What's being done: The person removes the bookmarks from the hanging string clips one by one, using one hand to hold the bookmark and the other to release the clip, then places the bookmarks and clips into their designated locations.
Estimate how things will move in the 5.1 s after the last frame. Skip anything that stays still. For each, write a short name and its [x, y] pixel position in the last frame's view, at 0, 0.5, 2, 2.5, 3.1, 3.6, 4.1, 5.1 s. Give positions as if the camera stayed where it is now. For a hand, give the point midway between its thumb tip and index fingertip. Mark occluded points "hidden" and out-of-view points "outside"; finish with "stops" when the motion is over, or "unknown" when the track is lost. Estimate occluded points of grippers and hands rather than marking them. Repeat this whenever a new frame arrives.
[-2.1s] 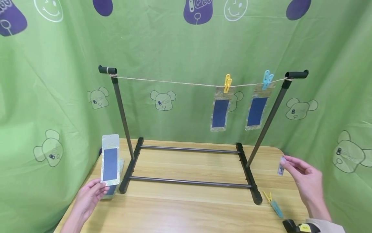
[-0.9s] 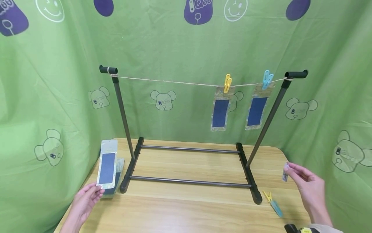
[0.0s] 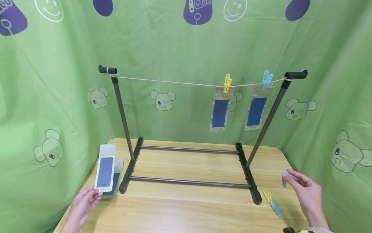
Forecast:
blue bookmark in clear sleeve: [105, 169] [105, 171] [106, 177] [107, 178] [106, 179] [107, 180] [107, 183] [108, 185]
gray-purple clothespin: [284, 179] [285, 181] [286, 193] [287, 196] [287, 202] [287, 205] [286, 208] [284, 214]
left hand: [109, 187] [109, 188] [106, 192] [105, 192] [106, 194] [107, 194] [108, 196] [110, 199]
right hand: [293, 171] [294, 174] [293, 185] [293, 188] [293, 192] [293, 196] [291, 200] [288, 205]

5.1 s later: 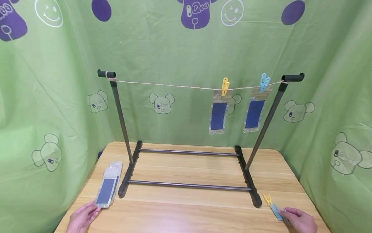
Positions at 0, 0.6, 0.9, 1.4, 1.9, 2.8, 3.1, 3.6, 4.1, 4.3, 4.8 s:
left hand: [109, 203] [110, 203] [110, 203] [110, 202] [105, 199] [102, 190] [103, 188] [107, 183] [114, 178] [116, 175] [121, 171]
right hand: [289, 208] [288, 210] [288, 210] [292, 208] [296, 201] [299, 192] [297, 188] [292, 184] [292, 177] [291, 174] [290, 170]

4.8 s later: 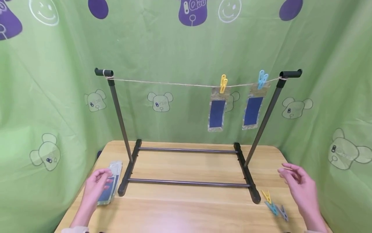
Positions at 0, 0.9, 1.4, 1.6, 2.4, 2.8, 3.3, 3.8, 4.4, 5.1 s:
left hand: [120, 170] [134, 161] [146, 162] [151, 161] [162, 157] [168, 155] [173, 152] [180, 151] [187, 147] [192, 144]
right hand: [288, 166] [281, 156] [276, 150] [275, 147] [270, 139] [272, 136] [274, 129] [271, 124] [270, 114] [265, 106]

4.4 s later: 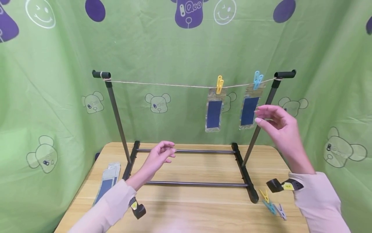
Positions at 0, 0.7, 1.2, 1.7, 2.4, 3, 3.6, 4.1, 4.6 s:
left hand: [184, 147] [190, 144] [194, 142] [199, 140] [205, 138] [208, 136] [209, 133] [209, 132] [211, 130]
right hand: [265, 114] [260, 106] [258, 100] [254, 95] [250, 89] [246, 85] [242, 84] [239, 82] [235, 80]

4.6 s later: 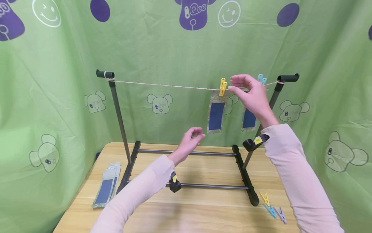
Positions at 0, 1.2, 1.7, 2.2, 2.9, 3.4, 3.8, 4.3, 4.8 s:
yellow clothespin: [223, 87] [223, 87] [222, 87] [223, 88] [223, 88] [223, 88] [222, 86] [223, 83] [224, 79]

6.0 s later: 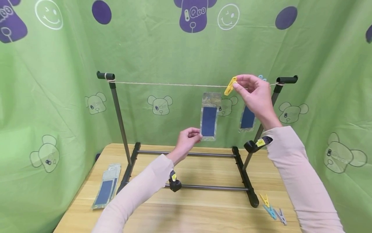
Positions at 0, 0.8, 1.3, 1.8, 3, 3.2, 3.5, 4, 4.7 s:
blue bookmark in clear sleeve: [209, 118] [208, 121] [206, 121] [203, 124] [192, 129] [189, 129] [186, 131] [180, 131] [171, 137]
yellow clothespin: [230, 86] [231, 92] [235, 97] [240, 101] [250, 113] [251, 115] [255, 118] [257, 124] [261, 133]
left hand: [211, 134] [209, 137] [207, 138] [205, 141] [194, 148] [191, 147] [188, 148] [182, 149] [173, 154]
right hand: [242, 83] [242, 87] [244, 91] [248, 95] [258, 107] [260, 109] [263, 112] [266, 118] [270, 128]

